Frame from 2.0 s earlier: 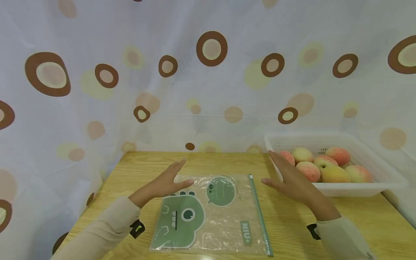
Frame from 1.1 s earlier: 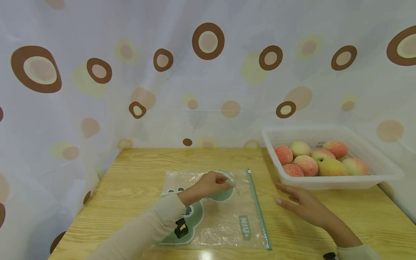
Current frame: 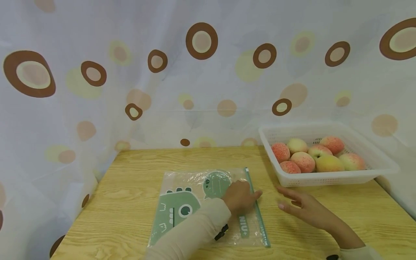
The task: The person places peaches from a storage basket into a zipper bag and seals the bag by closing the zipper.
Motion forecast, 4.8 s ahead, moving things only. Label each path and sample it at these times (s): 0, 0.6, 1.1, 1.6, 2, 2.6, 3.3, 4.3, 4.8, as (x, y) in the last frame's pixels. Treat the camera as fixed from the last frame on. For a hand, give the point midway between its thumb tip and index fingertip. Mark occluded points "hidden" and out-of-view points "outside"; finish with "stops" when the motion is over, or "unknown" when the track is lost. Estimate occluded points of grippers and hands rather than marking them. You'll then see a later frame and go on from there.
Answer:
clear zipper bag with green dinosaur print: (209, 206) (210, 205) (209, 205) (208, 205) (209, 205) (210, 205) (210, 204) (207, 204) (205, 199)
left hand: (257, 193) (255, 195) (249, 193) (248, 192) (248, 191) (250, 190) (248, 191) (214, 184) (214, 179)
right hand: (280, 193) (281, 194) (282, 195) (280, 195) (273, 190) (257, 187) (255, 194) (267, 198) (261, 196)

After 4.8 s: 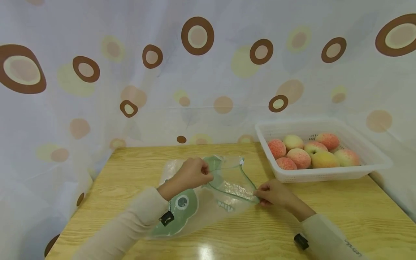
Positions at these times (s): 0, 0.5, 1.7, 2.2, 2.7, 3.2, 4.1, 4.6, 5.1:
left hand: (211, 176) (224, 181) (203, 173) (223, 185) (226, 187) (229, 186) stops
right hand: (258, 193) (250, 192) (254, 193) (250, 191) (251, 191) (251, 192) (274, 147) (280, 149) (280, 162)

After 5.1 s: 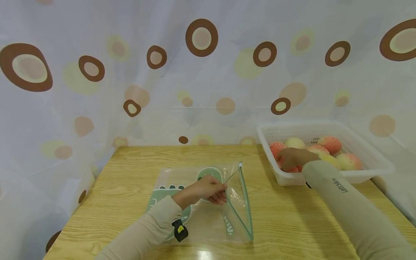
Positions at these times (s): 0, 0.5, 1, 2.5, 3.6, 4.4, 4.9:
clear zipper bag with green dinosaur print: (202, 203) (201, 203) (202, 203) (203, 203) (196, 212) (196, 207) (199, 204)
pink and cream peach: (288, 168) (284, 166) (286, 164) (248, 180) (233, 189) stops
right hand: (281, 164) (280, 166) (283, 163) (250, 175) (240, 182) (242, 186) (242, 186)

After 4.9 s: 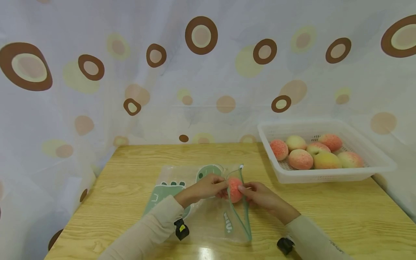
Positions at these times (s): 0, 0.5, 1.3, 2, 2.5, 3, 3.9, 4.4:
pink and cream peach: (300, 160) (300, 160) (300, 160) (300, 160) (300, 160) (301, 154) (303, 145) (303, 143)
right hand: (242, 185) (245, 186) (265, 152) (292, 133) (296, 149) unknown

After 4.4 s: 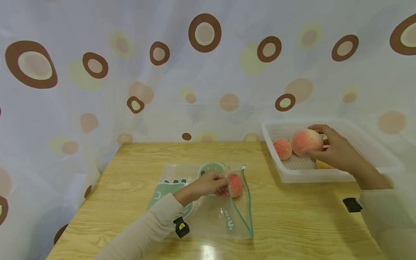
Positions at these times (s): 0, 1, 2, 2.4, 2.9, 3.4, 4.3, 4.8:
clear zipper bag with green dinosaur print: (202, 200) (202, 200) (202, 200) (201, 199) (200, 199) (201, 199) (198, 199) (193, 199)
pink and cream peach: (233, 186) (233, 186) (233, 186) (233, 186) (233, 186) (233, 186) (230, 185) (210, 185)
pink and cream peach: (307, 143) (249, 204) (241, 208) (237, 209) (236, 210) (236, 210) (233, 210) (213, 207)
left hand: (234, 184) (234, 184) (235, 184) (234, 183) (234, 183) (235, 183) (230, 183) (207, 168)
right hand: (306, 141) (253, 196) (245, 199) (244, 199) (251, 189) (253, 193) (249, 196) (243, 187)

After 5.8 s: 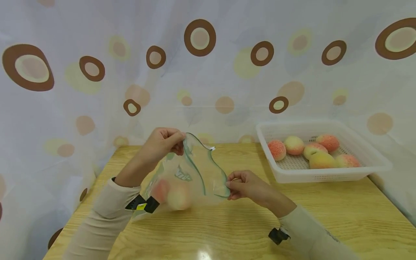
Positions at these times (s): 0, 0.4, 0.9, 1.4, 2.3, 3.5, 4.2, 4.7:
clear zipper bag with green dinosaur print: (180, 181) (193, 191) (196, 196) (196, 197) stops
pink and cream peach: (179, 196) (186, 194) (189, 200) (189, 200) hidden hidden hidden hidden
left hand: (190, 141) (219, 165) (227, 180) stops
right hand: (230, 183) (246, 191) (252, 199) (251, 199) (254, 172) (274, 127) (276, 134) (272, 145)

